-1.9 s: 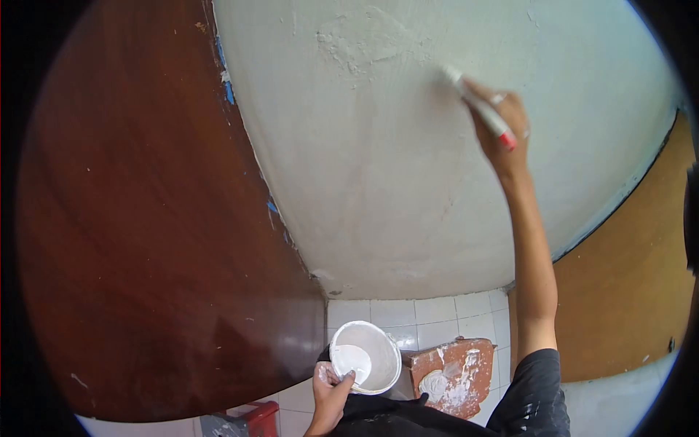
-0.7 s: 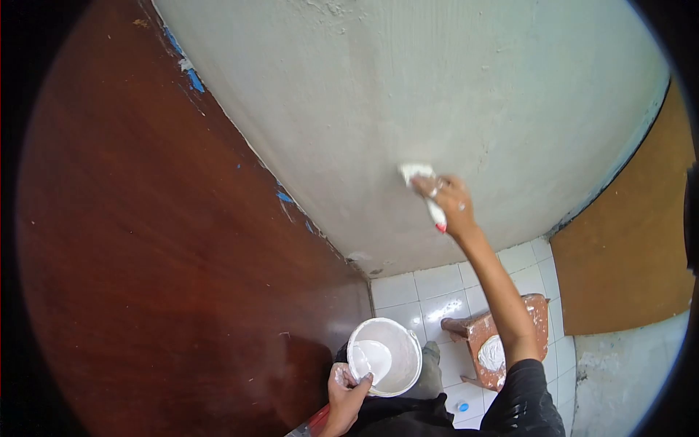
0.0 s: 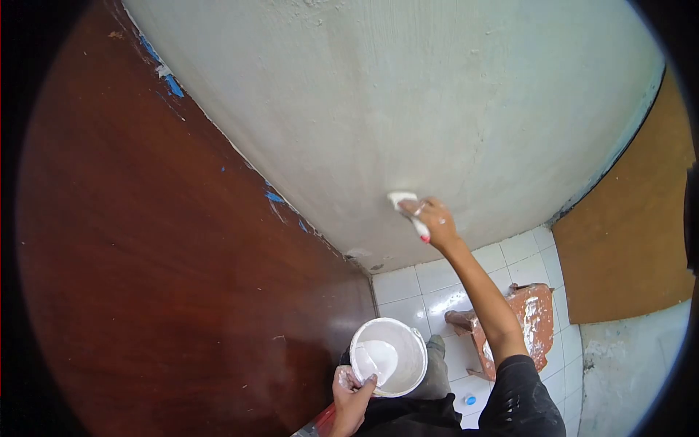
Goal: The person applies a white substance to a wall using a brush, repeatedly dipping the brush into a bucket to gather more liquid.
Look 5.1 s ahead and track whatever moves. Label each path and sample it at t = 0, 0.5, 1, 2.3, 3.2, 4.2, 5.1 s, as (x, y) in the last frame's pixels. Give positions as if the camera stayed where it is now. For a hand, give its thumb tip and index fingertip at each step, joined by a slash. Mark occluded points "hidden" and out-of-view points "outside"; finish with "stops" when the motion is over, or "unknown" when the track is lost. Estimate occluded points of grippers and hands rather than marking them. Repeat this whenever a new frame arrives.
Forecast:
white paintbrush with red tip: (411, 214) (476, 155) (425, 209) (398, 233) (378, 234) (357, 238) (365, 249)
small white paint bucket: (388, 356) (391, 355) (392, 354) (393, 364) (386, 368) (382, 372) (379, 373)
left hand: (376, 377)/(357, 379) (378, 375)/(359, 377) (383, 374)/(365, 377) (385, 384)/(376, 387) (382, 386)/(372, 388) (377, 389)/(368, 390) (372, 389)/(363, 392)
right hand: (415, 216)/(403, 203) (472, 148)/(472, 144) (430, 212)/(416, 200) (403, 234)/(390, 228) (381, 234)/(370, 227) (361, 238)/(347, 232) (372, 254)/(358, 243)

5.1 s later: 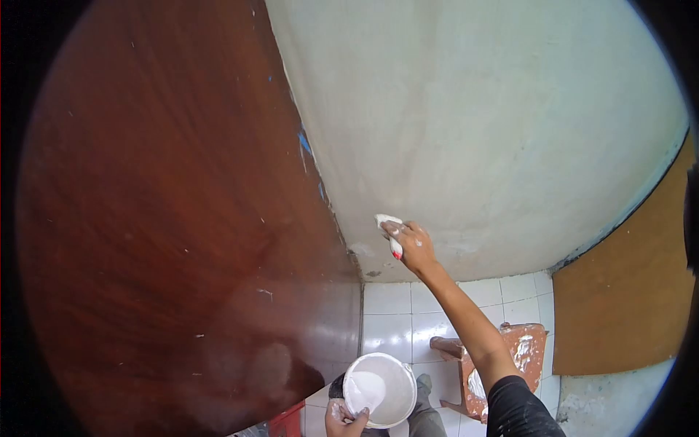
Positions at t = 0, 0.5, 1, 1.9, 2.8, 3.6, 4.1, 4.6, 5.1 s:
white paintbrush with red tip: (391, 234) (423, 195) (457, 134) (406, 237) (429, 202) (451, 276) (549, 334) (591, 221) outside
small white paint bucket: (379, 389) (391, 386) (384, 389) (383, 385) (387, 376) (394, 388) (485, 352) (458, 329) (416, 295)
left hand: (367, 409)/(354, 410) (374, 407)/(362, 406) (369, 409)/(356, 407) (366, 405)/(356, 403) (379, 395)/(364, 391) (377, 409)/(366, 406) (463, 387)/(443, 383) (435, 356)/(410, 350) (390, 317)/(370, 317)
right hand: (398, 243)/(385, 224) (427, 200)/(415, 183) (460, 135)/(448, 113) (411, 239)/(398, 227) (429, 202)/(419, 187) (446, 273)/(444, 262) (549, 335)/(548, 319) (581, 215)/(585, 204) unknown

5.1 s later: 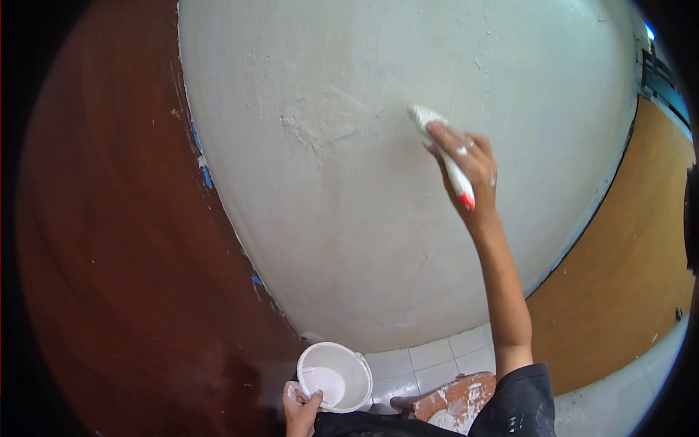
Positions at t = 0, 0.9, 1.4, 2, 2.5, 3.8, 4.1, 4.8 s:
white paintbrush with red tip: (446, 153) (400, 212) (376, 233) (363, 306) (357, 317) (345, 333) (360, 325) (354, 320)
small white paint bucket: (334, 377) (348, 388) (340, 403) (330, 424) (335, 432) (340, 436) (339, 433) (335, 425)
left hand: (320, 390)/(308, 390) (339, 403)/(326, 403) (336, 419)/(322, 423) outside/(306, 429) outside outside outside outside/(317, 436)
right hand: (437, 147)/(432, 127) (403, 211)/(387, 192) (376, 234)/(363, 221) (366, 307)/(355, 298) (361, 318)/(351, 311) (349, 334)/(339, 326) (360, 326)/(355, 317) (356, 320)/(347, 313)

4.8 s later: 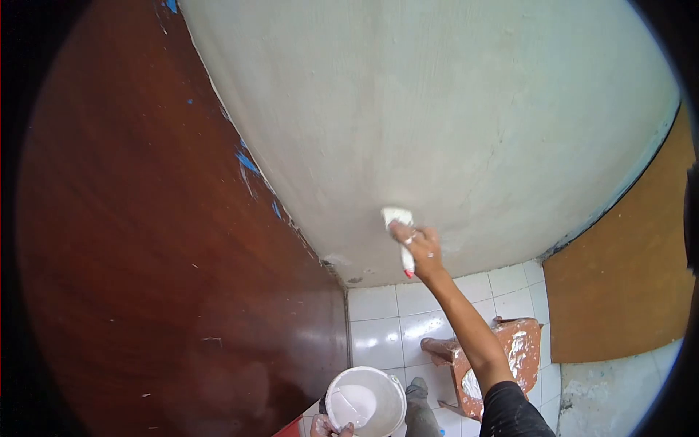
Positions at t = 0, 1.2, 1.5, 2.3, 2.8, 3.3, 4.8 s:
white paintbrush with red tip: (403, 238) (427, 166) outside hidden hidden outside hidden
small white paint bucket: (366, 402) (365, 406) (379, 378) (403, 365) (394, 353) (385, 337) (366, 361)
left hand: (350, 424)/(339, 420) (343, 425)/(327, 427) (357, 404)/(339, 408) (379, 391)/(363, 388) (369, 383)/(350, 374) (360, 363)/(342, 358) (350, 393)/(331, 390)
right hand: (405, 238)/(393, 225) (434, 168)/(413, 146) unknown

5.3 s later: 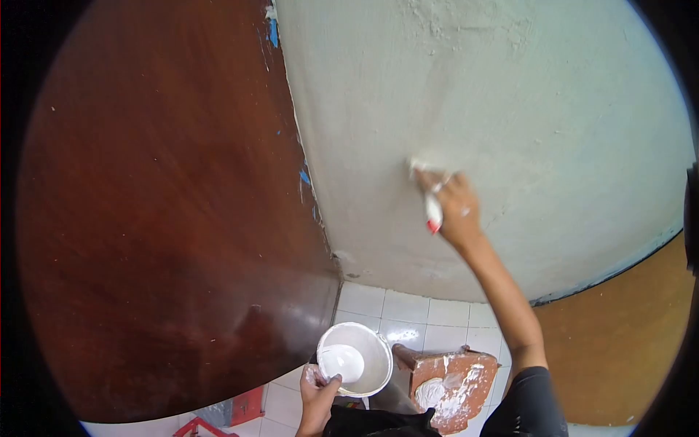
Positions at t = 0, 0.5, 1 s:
white paintbrush with red tip: (428, 193) (389, 249) (396, 230)
small white paint bucket: (354, 358) (344, 364) (337, 372)
left hand: (338, 377)/(327, 374) (329, 379)/(318, 379) (319, 387)/(313, 371)
right hand: (434, 198)/(420, 170) (393, 247)/(381, 233) (402, 228)/(390, 213)

